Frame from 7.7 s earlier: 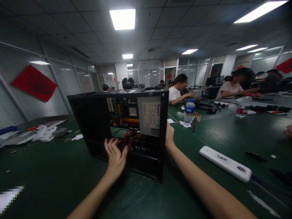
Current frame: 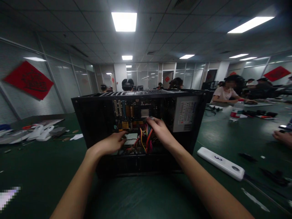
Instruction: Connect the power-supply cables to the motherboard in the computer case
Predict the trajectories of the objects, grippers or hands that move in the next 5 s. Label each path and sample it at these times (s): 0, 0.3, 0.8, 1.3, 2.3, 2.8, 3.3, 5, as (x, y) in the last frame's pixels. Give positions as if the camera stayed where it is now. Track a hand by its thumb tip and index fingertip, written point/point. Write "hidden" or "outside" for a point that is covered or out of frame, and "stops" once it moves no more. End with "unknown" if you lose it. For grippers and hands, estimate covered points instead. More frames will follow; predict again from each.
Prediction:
multicolored power cable bundle with black connector: (147, 135) (147, 134) (158, 130) (158, 128) (150, 134) (149, 133) (149, 134) (144, 140)
left hand: (128, 137)/(130, 131) (142, 142)/(147, 135) (128, 144)/(132, 143) (141, 142)/(146, 132) (144, 133)/(145, 120) (141, 131)/(144, 114) (141, 130)/(142, 121) (139, 133)/(141, 131)
right hand: (146, 117)/(144, 125) (145, 117)/(144, 125) (156, 111)/(153, 120) (161, 109)/(155, 117) (144, 124)/(141, 129) (145, 120)/(144, 127) (146, 120)/(145, 129) (151, 134)/(149, 134)

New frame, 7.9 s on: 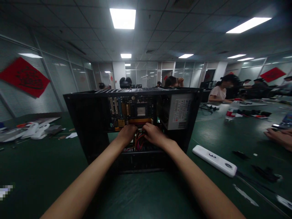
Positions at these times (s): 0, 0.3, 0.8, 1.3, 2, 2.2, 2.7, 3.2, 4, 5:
left hand: (136, 132)/(137, 132) (136, 132)/(137, 132) (135, 132)/(136, 133) (137, 131)/(138, 131) (137, 131)/(138, 134) (137, 131)/(138, 134) (137, 131)/(137, 134) (137, 131)/(138, 135) (137, 132)/(138, 131) (129, 148)/(128, 146)
right hand: (146, 135)/(143, 133) (147, 134)/(144, 132) (144, 132)/(142, 131) (144, 130)/(142, 130) (148, 132)/(146, 133) (147, 132)/(146, 133) (149, 132)/(146, 133) (149, 132)/(146, 133) (147, 131)/(146, 132) (199, 117)/(189, 113)

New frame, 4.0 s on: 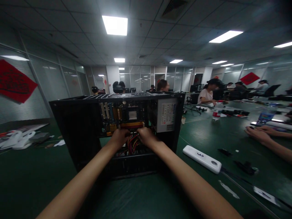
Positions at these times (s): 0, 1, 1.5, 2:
black computer case: (124, 134) (124, 134) (124, 135) (115, 136)
left hand: (129, 136)/(130, 135) (121, 153)/(121, 151) (120, 158)/(117, 156) (108, 147)/(104, 146)
right hand: (139, 135)/(139, 135) (175, 122)/(166, 119) unknown

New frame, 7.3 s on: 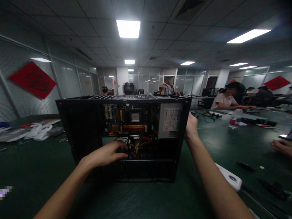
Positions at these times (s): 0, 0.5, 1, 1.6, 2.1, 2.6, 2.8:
multicolored power cable bundle with black connector: (136, 147) (132, 136) (134, 139) (137, 136) (137, 136) (136, 134) (130, 139)
left hand: (127, 155)/(128, 150) (133, 121)/(132, 122) (125, 135)/(128, 124) (127, 130)/(128, 125) (128, 127)/(130, 123) (132, 133)/(133, 120) (126, 132)/(129, 129)
right hand: (183, 109)/(181, 117) (126, 129)/(127, 119) (133, 131)/(131, 123) (132, 126)/(133, 118) (133, 125)/(136, 116) (135, 124)/(134, 112) (132, 130)/(126, 125)

